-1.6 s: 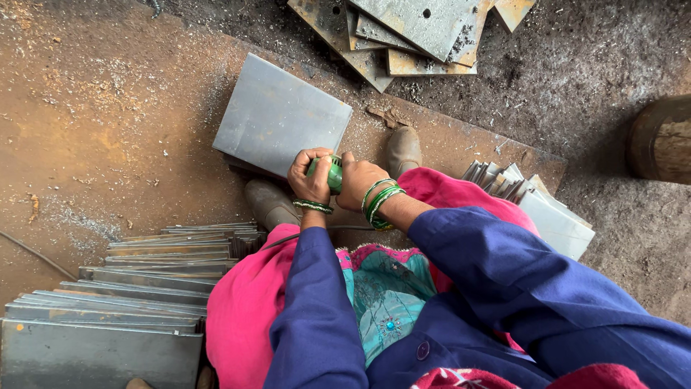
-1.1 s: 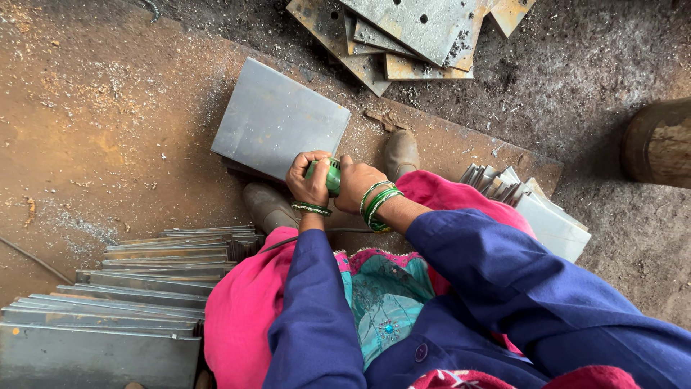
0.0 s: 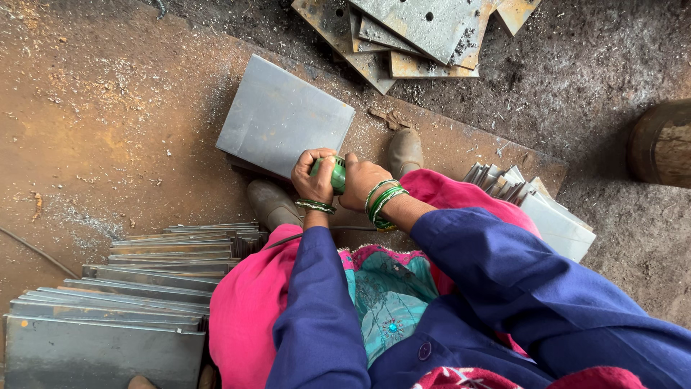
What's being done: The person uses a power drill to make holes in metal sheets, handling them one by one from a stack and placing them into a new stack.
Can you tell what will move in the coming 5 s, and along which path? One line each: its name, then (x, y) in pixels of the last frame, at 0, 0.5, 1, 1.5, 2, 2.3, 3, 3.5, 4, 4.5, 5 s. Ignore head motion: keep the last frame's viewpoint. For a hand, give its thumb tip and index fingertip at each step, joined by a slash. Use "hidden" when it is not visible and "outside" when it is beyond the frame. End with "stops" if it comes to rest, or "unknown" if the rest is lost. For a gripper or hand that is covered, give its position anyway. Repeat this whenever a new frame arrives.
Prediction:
green corded power drill: (336, 174) (338, 164) (358, 139) (338, 135) (333, 132) (334, 132) (334, 131) (332, 133) stops
left hand: (327, 159)/(329, 155) (330, 143)/(330, 144) (382, 106)/(372, 106) (350, 102)/(344, 103) (342, 102)/(336, 99) (343, 101)/(336, 96) (342, 99)/(335, 95) (343, 100)/(335, 95) (341, 101)/(335, 98) (339, 103)/(333, 100) (327, 111)/(324, 112)
right hand: (345, 196)/(355, 165) (345, 185)/(352, 149) (382, 171)/(383, 148) (380, 155)/(375, 132) (377, 146)/(372, 122) (378, 145)/(373, 122) (379, 144)/(374, 122) (376, 148)/(371, 127) (376, 149)/(370, 124) (372, 152)/(368, 126) (341, 165)/(345, 138)

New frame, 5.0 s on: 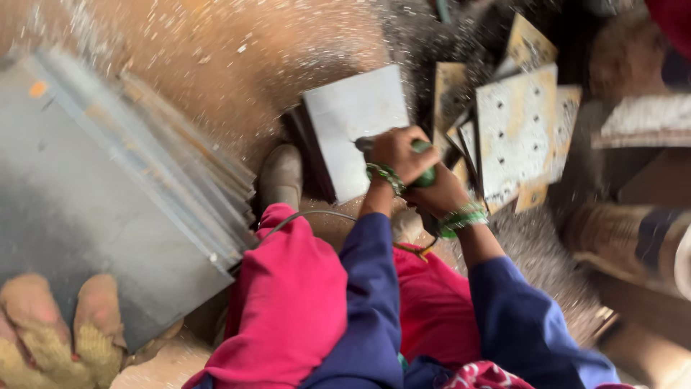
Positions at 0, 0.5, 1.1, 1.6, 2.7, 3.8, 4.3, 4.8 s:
green corded power drill: (412, 169) (390, 151) (388, 151) (386, 150) (395, 148) (394, 144) (391, 148) (383, 153)
left hand: (437, 149)/(426, 146) (402, 131)/(397, 133) (396, 129)/(393, 131) (392, 128)/(390, 130) (398, 128)/(395, 128) (402, 124)/(394, 124) (398, 126)/(390, 125) (386, 132)/(383, 133)
right hand: (402, 193)/(413, 175) (380, 181)/(401, 153) (383, 180)/(401, 155) (387, 172)/(403, 153) (385, 182)/(407, 151) (380, 176)/(400, 152) (376, 178)/(405, 148) (382, 182)/(399, 155)

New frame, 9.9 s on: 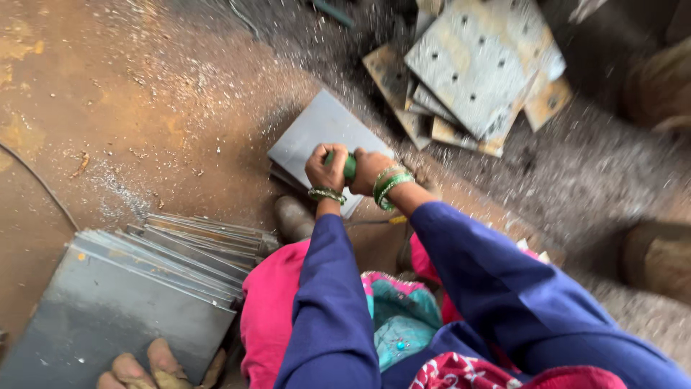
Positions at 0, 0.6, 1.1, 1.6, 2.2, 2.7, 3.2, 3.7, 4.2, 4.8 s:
green corded power drill: (347, 165) (386, 164) (380, 156) (381, 151) (381, 152) (381, 152) (376, 151) (374, 152) (375, 145) (367, 145)
left hand: (344, 150)/(342, 152) (422, 142)/(409, 141) (409, 130)/(401, 133) (409, 130)/(401, 121) (406, 131)/(399, 129) (406, 132)/(399, 131) (405, 128)/(399, 125) (392, 125)/(385, 124) (378, 123)/(373, 123) (364, 124)/(363, 126)
right hand: (353, 187)/(361, 161) (406, 194)/(412, 173) (413, 179)/(417, 165) (414, 178)/(417, 160) (412, 178)/(417, 158) (410, 179)/(415, 159) (398, 178)/(404, 154) (379, 173)/(388, 155) (372, 173)/(380, 144) (366, 173)/(381, 144)

